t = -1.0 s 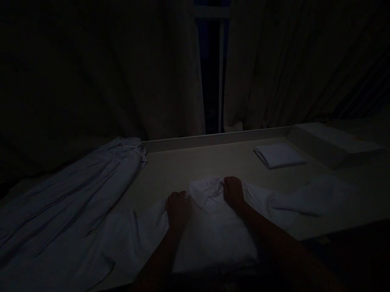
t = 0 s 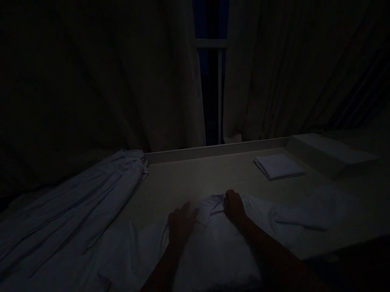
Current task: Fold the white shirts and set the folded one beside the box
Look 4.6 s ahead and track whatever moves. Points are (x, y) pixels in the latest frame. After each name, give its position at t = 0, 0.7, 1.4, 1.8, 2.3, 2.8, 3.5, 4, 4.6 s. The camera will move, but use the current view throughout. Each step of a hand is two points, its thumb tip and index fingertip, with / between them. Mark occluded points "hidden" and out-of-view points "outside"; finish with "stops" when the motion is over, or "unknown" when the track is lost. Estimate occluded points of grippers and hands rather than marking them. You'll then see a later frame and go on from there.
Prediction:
white collared long-sleeve shirt: (215, 243) (211, 234) (212, 236) (212, 238) (213, 240) stops
left hand: (196, 209)/(189, 204) (184, 214)/(188, 209) (195, 211)/(193, 207) (192, 212)/(193, 211) (188, 213)/(189, 207) (190, 213)/(190, 210) (192, 209)/(193, 202) (187, 211)/(187, 204) (222, 184)/(220, 193)
right hand: (229, 199)/(226, 197) (229, 197)/(225, 189) (225, 197)/(226, 200) (223, 202)/(223, 202) (227, 198)/(224, 195) (227, 196)/(227, 197) (227, 195)/(225, 192) (228, 199)/(227, 192) (227, 197)/(224, 196)

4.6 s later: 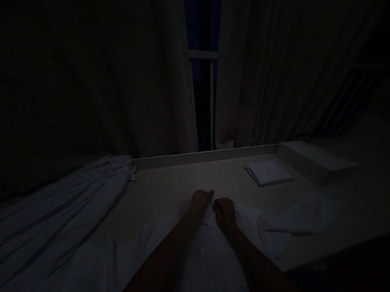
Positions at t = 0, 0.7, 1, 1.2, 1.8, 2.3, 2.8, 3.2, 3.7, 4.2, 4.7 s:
white collared long-sleeve shirt: (204, 251) (204, 252) (209, 249) (212, 246) (213, 244) (204, 255) (204, 255) (201, 256) (200, 252) (201, 255) (193, 268)
left hand: (213, 192)/(210, 201) (207, 201)/(209, 196) (202, 194)/(205, 193) (203, 194)/(206, 192) (206, 190)/(207, 186) (186, 191)/(186, 188) (181, 222)/(180, 210) (179, 219)/(180, 215) (175, 213)/(175, 208) (173, 214)/(179, 212) (138, 217)/(151, 210)
right hand: (217, 205)/(215, 204) (213, 203)/(213, 201) (231, 201)/(232, 200) (244, 202)/(246, 201) (239, 193)/(238, 194) (237, 200)/(235, 195) (208, 211)/(209, 199) (200, 207)/(201, 198) (191, 201)/(190, 200) (215, 199)/(200, 188) (218, 207)/(222, 205)

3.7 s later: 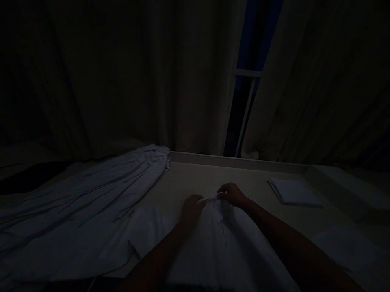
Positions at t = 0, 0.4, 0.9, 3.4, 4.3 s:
white collared long-sleeve shirt: (216, 245) (219, 246) (218, 253) hidden (267, 283)
left hand: (203, 203)/(203, 199) (208, 202)/(210, 201) (201, 191)/(205, 191) (146, 80)/(147, 103) unknown
right hand: (219, 197)/(217, 196) (239, 200)/(227, 187) (247, 205)/(250, 205) outside unknown

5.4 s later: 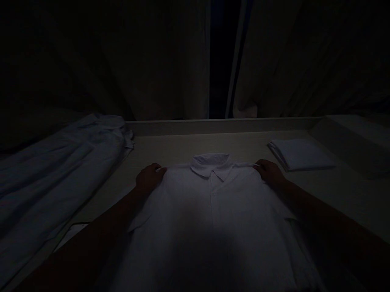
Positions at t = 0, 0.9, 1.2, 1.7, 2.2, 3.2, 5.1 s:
left hand: (166, 168)/(162, 170) (165, 170)/(159, 171) (165, 169)/(160, 171) (165, 169)/(160, 171) (165, 170)/(160, 172) (191, 181)/(193, 177) (198, 174)/(193, 168)
right hand: (255, 166)/(256, 167) (252, 165)/(255, 163) (254, 164)/(257, 165) (252, 167)/(250, 165) (214, 185)/(211, 179) (209, 186)/(211, 176) (221, 182)/(221, 180)

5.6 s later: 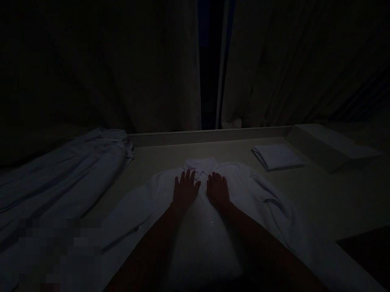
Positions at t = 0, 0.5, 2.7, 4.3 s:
white collared long-sleeve shirt: (207, 219) (207, 219) (210, 248) (196, 220)
left hand: (199, 182)/(195, 172) (205, 189)/(202, 177) (262, 215)/(257, 195) (260, 215)/(255, 212)
right hand: (210, 181)/(209, 175) (210, 182)/(209, 178) (382, 33)/(368, 50) (248, 186)/(244, 176)

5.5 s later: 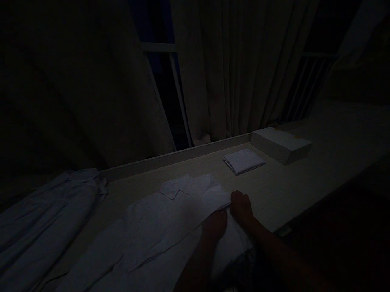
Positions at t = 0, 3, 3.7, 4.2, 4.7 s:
white collared long-sleeve shirt: (182, 234) (195, 222) (188, 235) (185, 235) (188, 230)
left hand: (224, 215)/(224, 213) (219, 175)/(214, 179) (158, 216)/(156, 216) (145, 216)/(140, 217) (178, 195)/(176, 196)
right hand: (234, 202)/(232, 199) (234, 204)/(233, 205) (236, 206)/(235, 207) (236, 205)/(236, 206) (235, 205)/(233, 204)

